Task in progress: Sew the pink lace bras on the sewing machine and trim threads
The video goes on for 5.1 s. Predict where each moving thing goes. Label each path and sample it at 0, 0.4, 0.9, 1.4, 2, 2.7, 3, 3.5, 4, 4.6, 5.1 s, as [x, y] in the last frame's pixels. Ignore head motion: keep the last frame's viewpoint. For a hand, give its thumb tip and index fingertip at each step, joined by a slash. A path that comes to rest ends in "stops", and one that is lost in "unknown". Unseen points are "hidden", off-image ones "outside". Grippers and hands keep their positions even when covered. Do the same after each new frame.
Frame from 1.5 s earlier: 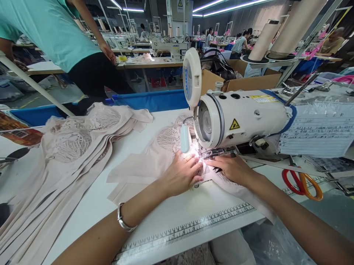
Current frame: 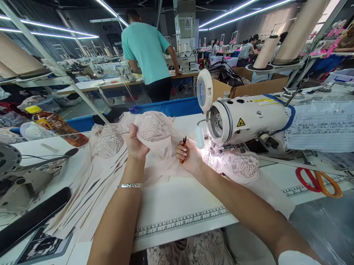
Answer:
pink lace bra: [153, 132] [135, 131] [201, 239] outside outside outside outside outside outside outside outside
small thread snips: [183, 149] [194, 162] [225, 231] outside [266, 256] outside outside outside outside outside outside
left hand: [130, 120]/[146, 116] [87, 123]/[118, 111] unknown
right hand: [183, 136]/[184, 144] [187, 153]/[187, 166] [213, 238]/[215, 246] outside outside outside outside outside outside outside outside

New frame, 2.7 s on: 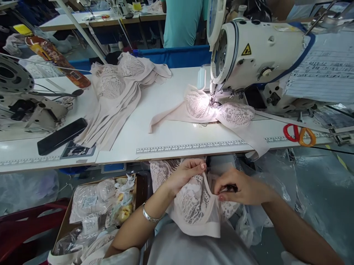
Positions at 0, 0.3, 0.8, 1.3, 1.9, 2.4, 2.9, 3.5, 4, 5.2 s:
pink lace bra: [202, 202] [228, 202] [218, 190] [215, 192] [210, 183] [213, 182] [218, 191] [226, 183] stops
small thread snips: [228, 189] [244, 186] [225, 183] [252, 188] [251, 179] [252, 173] [237, 185] [251, 175] [258, 173] [241, 171]
left hand: [208, 164]/[197, 171] [219, 188]/[221, 182] [208, 179]/[211, 178] [196, 173]/[195, 173] [189, 169]/[189, 170] [191, 171]/[190, 172] [224, 191]/[224, 190] [220, 178]/[215, 185] [223, 176]/[213, 183] [237, 171]/[232, 177]
right hand: [221, 200]/[218, 200] [231, 186]/[235, 195] [220, 182]/[214, 182] [240, 192]/[238, 201] [236, 172]/[238, 179] [238, 170]/[238, 176] [224, 184]/[227, 189] [238, 174]/[235, 179] [242, 169]/[248, 176] [238, 167]/[233, 170]

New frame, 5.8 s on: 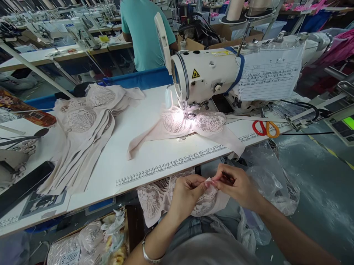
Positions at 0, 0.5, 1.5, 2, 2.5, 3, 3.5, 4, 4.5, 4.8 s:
pink lace bra: [210, 197] [210, 197] [207, 200] [229, 210] [172, 216] [178, 195] [170, 165] stops
small thread snips: [225, 179] [221, 177] [226, 176] [279, 211] [221, 185] [211, 178] [207, 147] [203, 125] [202, 126] [202, 128]
left hand: [214, 182]/[212, 188] [214, 181]/[212, 190] [212, 182]/[213, 188] [201, 181]/[210, 169] [153, 215]/[145, 232] [185, 178]/[188, 177] [184, 132]/[185, 134] [184, 129]/[186, 127] [182, 130]/[185, 129] [178, 126]/[183, 127]
right hand: [211, 180]/[217, 186] [219, 173]/[214, 181] [225, 174]/[220, 181] [262, 225]/[263, 215] [210, 190]/[219, 197] [210, 167]/[208, 172] [201, 116]/[201, 117] [206, 122]/[194, 122] [206, 121]/[192, 123] [206, 125]/[190, 123]

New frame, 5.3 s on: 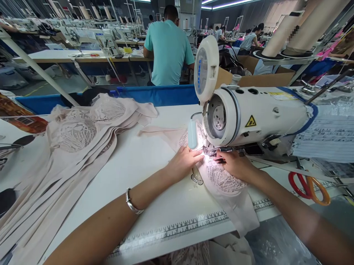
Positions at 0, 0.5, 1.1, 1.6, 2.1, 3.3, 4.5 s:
pink lace bra: [205, 161] [208, 161] [207, 162] [206, 163] [204, 165] [198, 167] [194, 155]
small thread snips: [221, 160] [222, 163] [223, 166] [221, 169] [219, 169] [222, 174] [220, 171]
left hand: [191, 158]/[201, 161] [213, 178]/[206, 168] [205, 176]/[208, 162] [198, 165]/[206, 158] [196, 159]/[203, 158] [201, 164]/[201, 167] [202, 165]/[203, 165]

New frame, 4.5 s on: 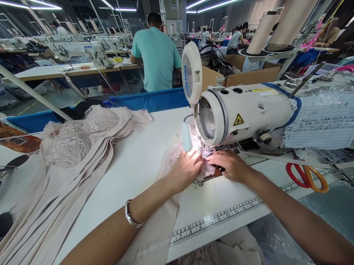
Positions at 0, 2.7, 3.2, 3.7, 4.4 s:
pink lace bra: [191, 158] [178, 136] stops
pink lace bra: [86, 135] hidden [27, 184] [200, 233] [205, 245]
small thread snips: [218, 170] hidden [246, 187] [215, 237] [211, 231]

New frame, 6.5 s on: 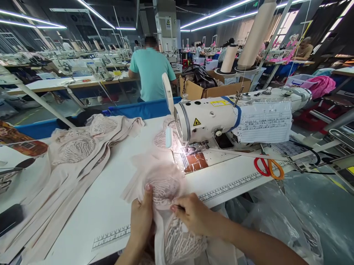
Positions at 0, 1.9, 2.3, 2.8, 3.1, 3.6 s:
pink lace bra: [168, 210] [205, 183] [204, 182] [204, 184] stops
small thread snips: [180, 208] hidden [196, 156] [196, 158] [195, 164] [191, 167]
left hand: [155, 184]/[154, 204] [197, 187]/[201, 178] [192, 174]/[199, 173] [193, 175]/[188, 164] stops
right hand: [170, 212]/[184, 216] [216, 143]/[214, 141] [194, 157]/[193, 157] [192, 158]/[194, 161] [194, 161]/[193, 162] [194, 162]/[187, 156]

